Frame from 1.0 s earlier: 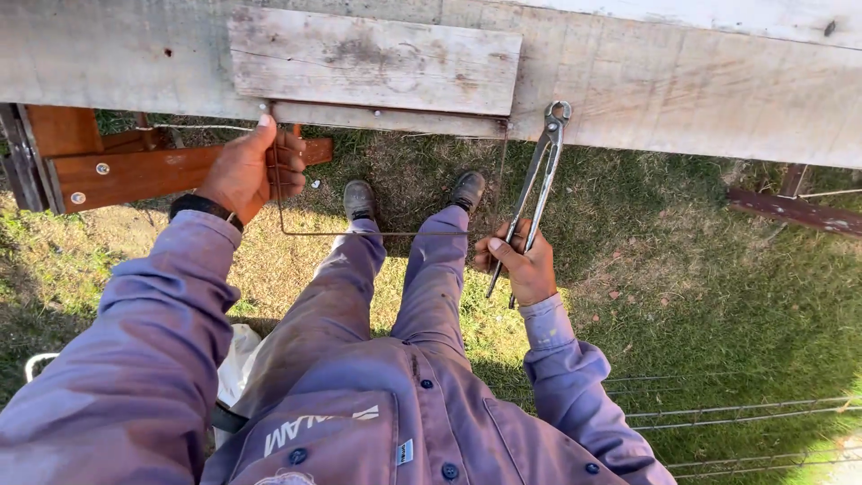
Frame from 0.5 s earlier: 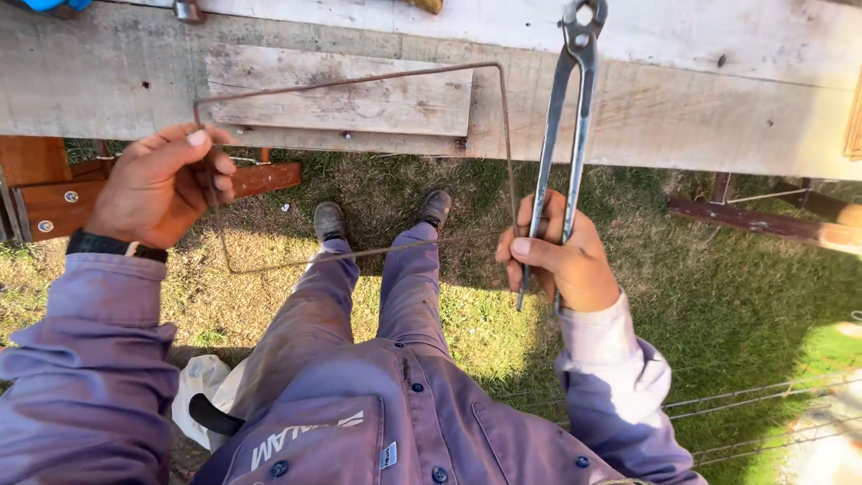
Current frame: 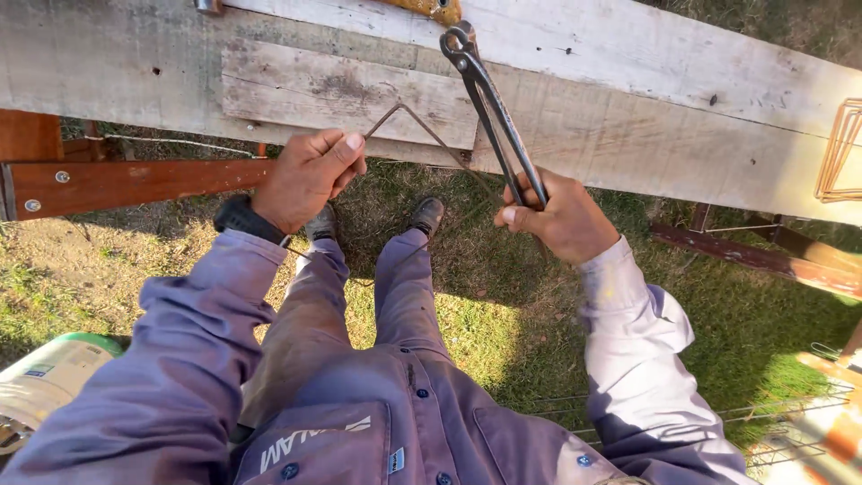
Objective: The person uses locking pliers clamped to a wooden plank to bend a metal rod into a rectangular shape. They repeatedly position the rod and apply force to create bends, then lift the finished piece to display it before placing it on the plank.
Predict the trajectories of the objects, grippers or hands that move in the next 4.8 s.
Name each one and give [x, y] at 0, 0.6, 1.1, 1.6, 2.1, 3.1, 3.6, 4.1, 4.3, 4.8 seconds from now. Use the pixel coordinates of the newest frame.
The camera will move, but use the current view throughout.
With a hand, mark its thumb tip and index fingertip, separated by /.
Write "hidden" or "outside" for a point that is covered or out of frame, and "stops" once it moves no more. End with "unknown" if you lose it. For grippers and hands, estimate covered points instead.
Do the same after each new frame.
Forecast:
steel pincer pliers: [493, 119] [497, 83] [482, 84] [563, 175] [530, 202] [502, 227] [418, 217] [436, 228] [487, 266] [487, 259]
rectangular bent metal rod: [397, 199] [402, 228] [401, 235] [403, 229] [401, 229] [405, 226] [399, 228] [400, 226] [394, 228] [403, 233]
left hand: [357, 138]/[364, 168] [353, 167]/[363, 200] [350, 166]/[357, 204] [347, 165]/[358, 200] [340, 169]/[351, 205] [345, 166]/[354, 204] [344, 170]/[350, 207] [351, 196]/[355, 234] [354, 297]/[350, 288] [342, 313]/[344, 303]
right hand: [498, 213]/[501, 201] [484, 159]/[488, 145] [476, 156]/[487, 141] [585, 221]/[566, 204] [570, 223]/[541, 223] [515, 288]/[510, 285] [361, 259]/[361, 253] [395, 273]/[384, 247] [462, 308]/[457, 303] [484, 302]/[480, 294]

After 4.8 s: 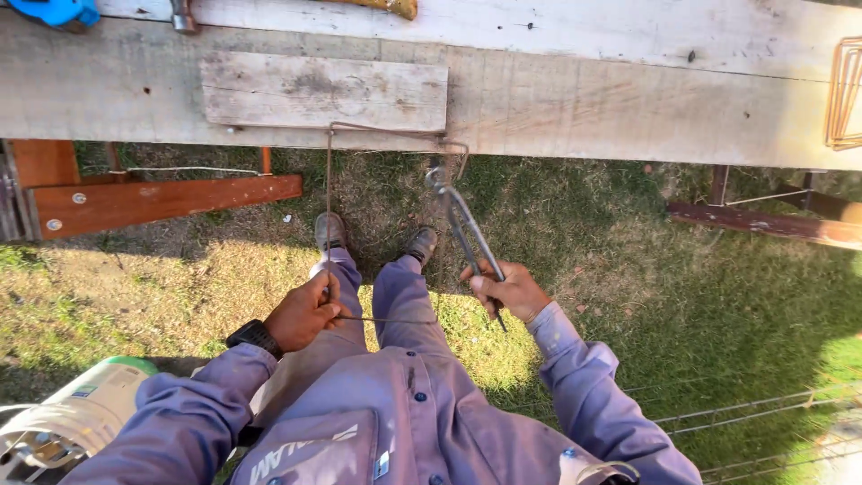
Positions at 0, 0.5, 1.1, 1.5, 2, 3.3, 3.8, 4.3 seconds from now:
steel pincer pliers: [470, 240] [524, 99] [530, 93] stops
rectangular bent metal rod: [391, 226] [375, 160] [436, 55] [442, 13] outside [564, 37] outside outside
left hand: [338, 308]/[339, 299] [346, 272]/[344, 263] [340, 130]/[334, 207] [309, 92]/[314, 175] [251, 63]/[267, 158] [436, 20]/[421, 107] [449, 115]/[443, 136] unknown
right hand: [471, 282]/[469, 276] [529, 162]/[543, 126] [497, 138]/[511, 173] [534, 107]/[527, 162] [492, 111]/[481, 175] [547, 216]/[532, 211] [788, 158]/[791, 150] [768, 139]/[796, 133]

